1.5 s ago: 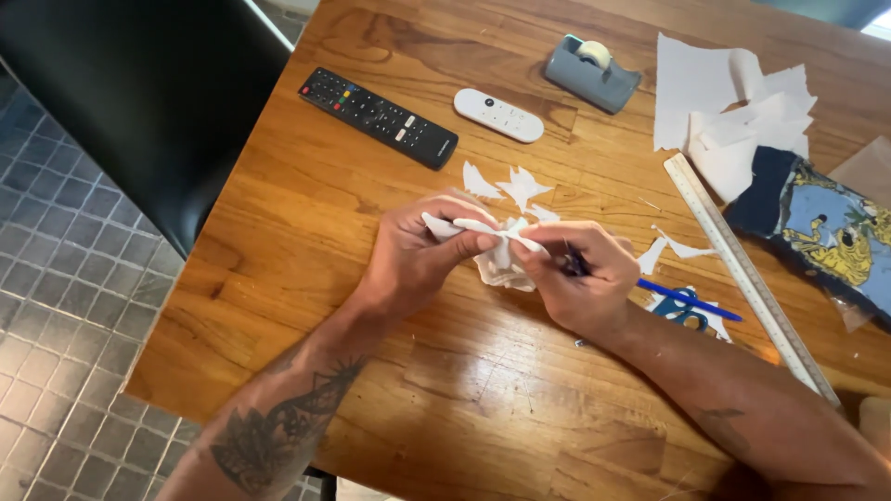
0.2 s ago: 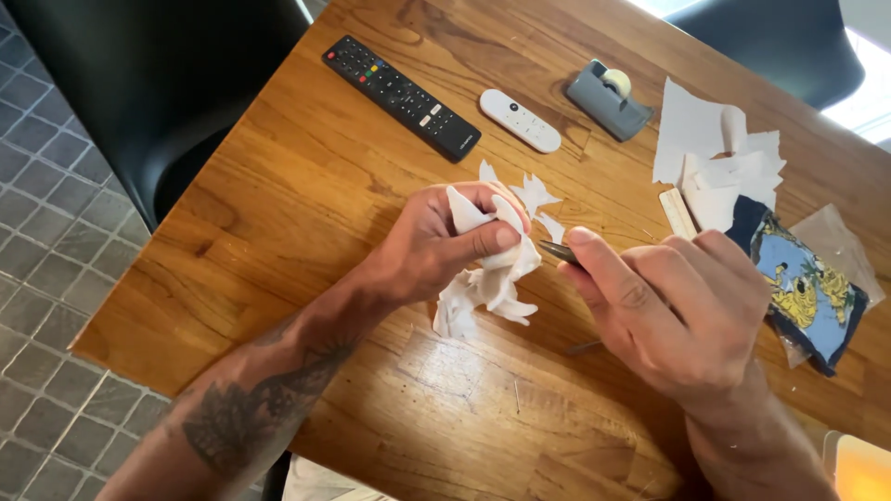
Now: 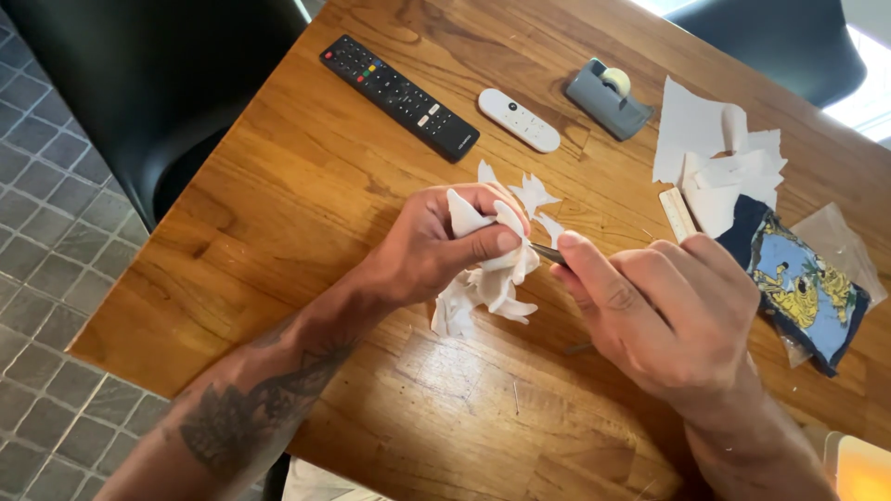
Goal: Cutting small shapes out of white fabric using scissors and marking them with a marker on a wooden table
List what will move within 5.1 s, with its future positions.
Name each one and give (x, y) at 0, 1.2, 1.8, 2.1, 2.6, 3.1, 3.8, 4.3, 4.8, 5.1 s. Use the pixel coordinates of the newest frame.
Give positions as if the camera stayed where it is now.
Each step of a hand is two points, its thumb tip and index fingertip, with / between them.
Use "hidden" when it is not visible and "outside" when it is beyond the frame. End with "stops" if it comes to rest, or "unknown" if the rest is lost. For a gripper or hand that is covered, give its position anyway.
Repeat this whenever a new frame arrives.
white fabric piece with pointed edges: (493, 264) (497, 267) (501, 270) (496, 276) (514, 253) (509, 265) (508, 257) (500, 261) (491, 247) (491, 241)
blue thread snips: (548, 253) (545, 244) (635, 265) (595, 271) (610, 275) (589, 249) (605, 269) (620, 279) (577, 240) (573, 238)
left hand: (517, 238)/(518, 243) (521, 237)/(519, 239) (523, 241)/(522, 237) (526, 247)/(527, 232) (515, 233)/(508, 222) (516, 231)/(510, 225) (543, 278)/(539, 232) (521, 262)/(532, 247) (502, 244)/(518, 223) (498, 238)/(517, 223)
right hand: (554, 264)/(566, 242) (555, 251)/(560, 233) (558, 260)/(603, 230) (508, 312)/(558, 278) (549, 258)/(562, 247) (538, 256)/(545, 256) (544, 258)/(548, 243) (554, 254)/(559, 253) (573, 264)/(576, 214) (574, 259)/(587, 212)

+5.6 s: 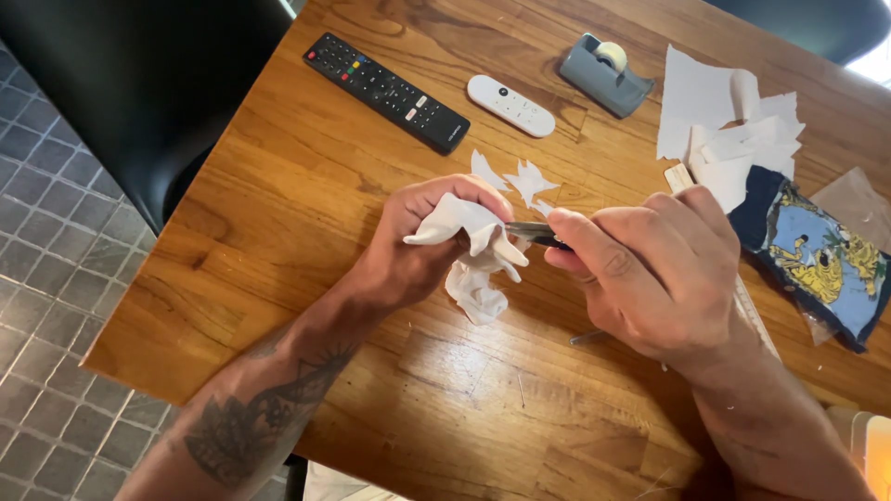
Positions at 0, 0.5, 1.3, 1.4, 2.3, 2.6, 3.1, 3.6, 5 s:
white fabric piece with pointed edges: (476, 237) (478, 238) (482, 238) (481, 238) (483, 230) (484, 230) (501, 254) (502, 248) (509, 247)
blue thread snips: (537, 234) (536, 233) (537, 234) (537, 234) (532, 231) (599, 218) (599, 219) (581, 211) (619, 186)
left hand: (480, 231)/(505, 219) (487, 230)/(507, 221) (492, 229)/(508, 222) (491, 232)/(507, 221) (496, 230)/(511, 226) (503, 231)/(507, 226) (502, 225)/(495, 232) (503, 228)/(498, 213) (495, 203)/(483, 197)
right hand: (551, 249)/(558, 213) (552, 244)/(552, 218) (553, 243)/(556, 222) (555, 241)/(557, 221) (549, 240)/(551, 224) (597, 243)/(599, 203) (540, 236)/(547, 225) (528, 229)/(529, 209) (553, 196)/(559, 191)

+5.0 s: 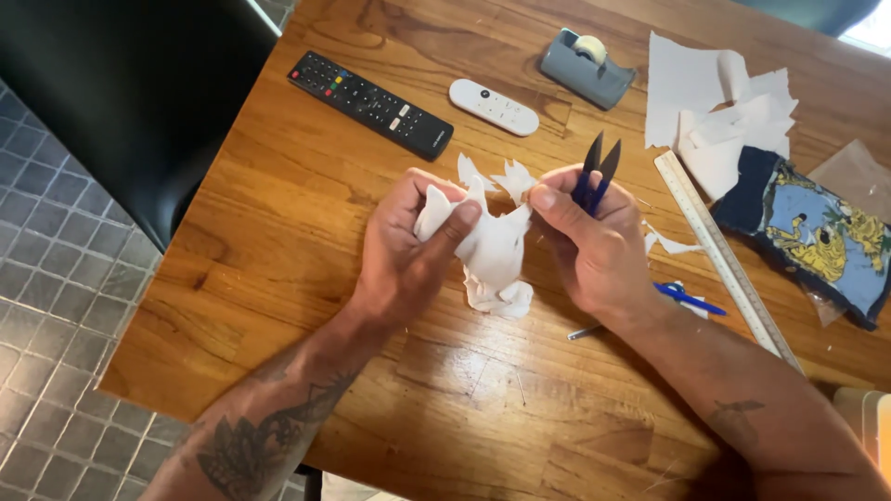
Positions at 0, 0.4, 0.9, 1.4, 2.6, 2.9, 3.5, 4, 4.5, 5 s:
white fabric piece with pointed edges: (491, 246) (488, 255) (510, 273) (537, 265) (543, 283) (543, 288) (547, 291) (535, 269) (557, 298) (542, 311)
blue thread snips: (594, 178) (560, 201) (591, 247) (626, 304) (623, 333) (639, 342) (624, 347) (618, 338) (620, 340) (617, 363)
left hand: (474, 204)/(463, 198) (479, 215)/(469, 205) (521, 250)/(502, 202) (549, 285)/(537, 282) (568, 305)/(561, 309) (560, 307)/(558, 303) (571, 320)/(563, 276) (550, 286)/(500, 196) (564, 325)/(550, 235) (554, 305)/(539, 263)
right hand: (531, 193)/(537, 187) (500, 221)/(507, 210) (532, 257)/(541, 251) (578, 287)/(576, 297) (552, 335)/(566, 325) (573, 328)/(577, 323) (559, 335)/(563, 326) (552, 331)/(562, 321) (559, 332)/(570, 321) (558, 338)/(568, 328)

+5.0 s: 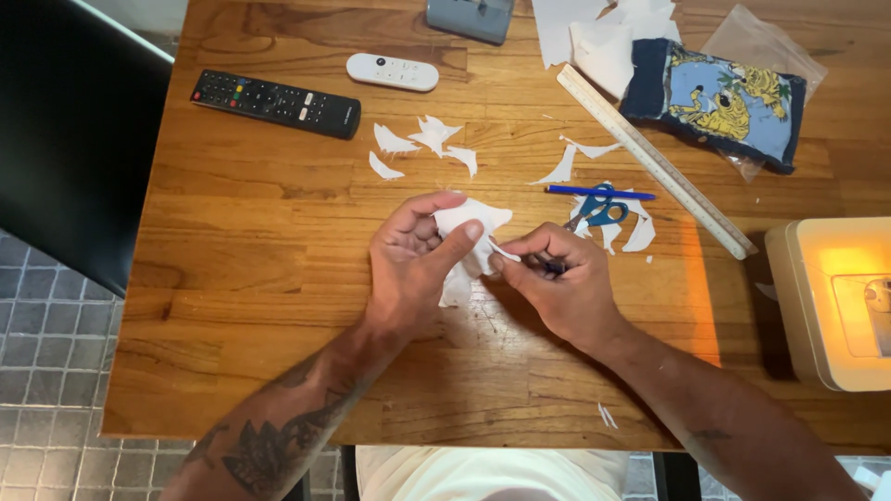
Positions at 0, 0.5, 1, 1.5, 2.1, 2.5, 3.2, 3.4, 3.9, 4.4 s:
white fabric piece with pointed edges: (473, 239) (479, 237) (487, 242) (495, 251) (485, 244) (471, 240) (476, 241) (476, 241) (476, 245) (476, 237)
blue thread snips: (551, 264) (560, 300) (540, 349) (537, 365) (556, 319) (532, 246) (523, 252) (522, 253) (519, 252) (564, 244)
left hand: (479, 230)/(458, 198) (479, 236)/(446, 227) (492, 273)/(489, 235) (492, 279)/(488, 245) (492, 271)/(483, 225) (489, 251)/(485, 220) (494, 255)/(494, 220) (494, 255)/(493, 221) (492, 257)/(496, 225) (495, 257)/(483, 215)
right hand: (495, 260)/(501, 248) (503, 271)/(509, 257) (516, 290)/(505, 277) (512, 301)/(502, 285) (507, 312)/(520, 259) (543, 265)/(549, 226) (531, 264)/(533, 237) (530, 264)/(530, 239) (528, 264)/(531, 240) (504, 281)/(516, 238)

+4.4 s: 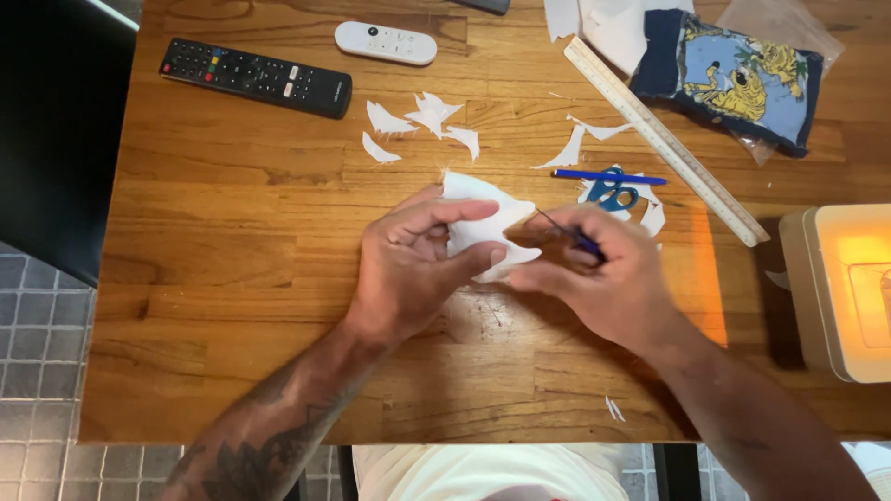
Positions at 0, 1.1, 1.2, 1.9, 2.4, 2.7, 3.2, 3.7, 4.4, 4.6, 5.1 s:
white fabric piece with pointed edges: (482, 231) (463, 218) (464, 219) (485, 223) (474, 217) (471, 209) (497, 172) (500, 189) (494, 189) (495, 193) (491, 212)
blue thread snips: (576, 238) (565, 239) (563, 245) (586, 312) (561, 261) (565, 248) (569, 239) (566, 232) (580, 263) (585, 259) (565, 239)
left hand: (503, 252)/(489, 206) (493, 237)/(445, 151) (495, 240)/(445, 144) (499, 260)/(477, 170) (487, 238)/(455, 152) (489, 235)/(453, 151) (510, 245)/(498, 218) (496, 227)/(503, 229) (513, 246)/(507, 253) (501, 233)/(503, 244) (511, 251)/(512, 240)
right hand: (512, 278)/(524, 231) (509, 249)/(519, 239) (508, 252)/(519, 243) (530, 272)/(542, 269) (505, 270)/(510, 246) (516, 248)/(519, 255) (526, 237)/(527, 240) (527, 229)/(525, 235) (522, 245)/(531, 236) (533, 240)/(537, 239) (527, 241)/(520, 240)

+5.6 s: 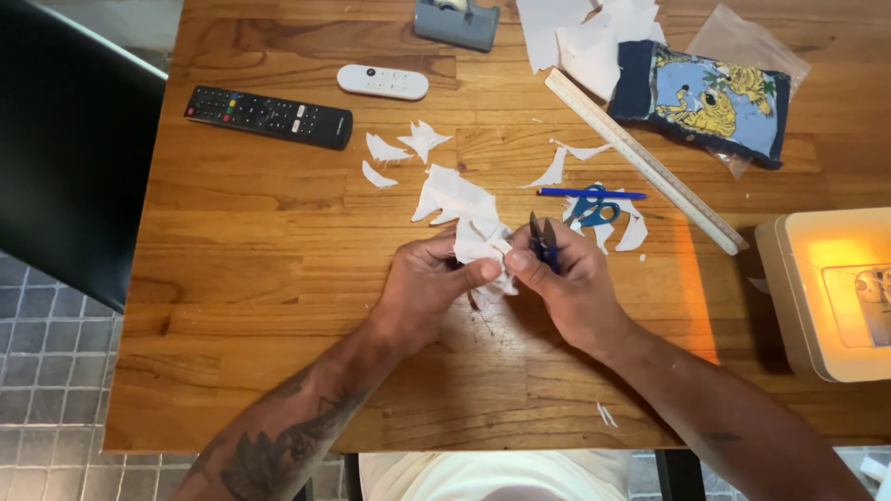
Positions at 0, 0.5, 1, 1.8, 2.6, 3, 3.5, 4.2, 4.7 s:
white fabric piece with pointed edges: (472, 227) (466, 223) (466, 226) (469, 233) (450, 216) (465, 220) (475, 226) stops
blue thread snips: (543, 242) (542, 228) (525, 236) (532, 240) (541, 256) (551, 236) (555, 237) (544, 240) (539, 244)
left hand: (503, 273)/(496, 252) (491, 246)/(498, 248) (493, 277)/(494, 275) (501, 283)/(498, 288) (490, 257)/(474, 220) (484, 259)/(463, 230) (494, 258)/(499, 263) (508, 273)/(498, 258) (500, 258)/(490, 269)
right hand: (509, 252)/(512, 250) (515, 235)/(514, 236) (499, 243)/(492, 245) (509, 243)/(506, 249) (498, 268)/(504, 260) (504, 249)/(510, 251) (517, 252)/(518, 250) (497, 258)/(507, 246) (505, 248)/(507, 249)

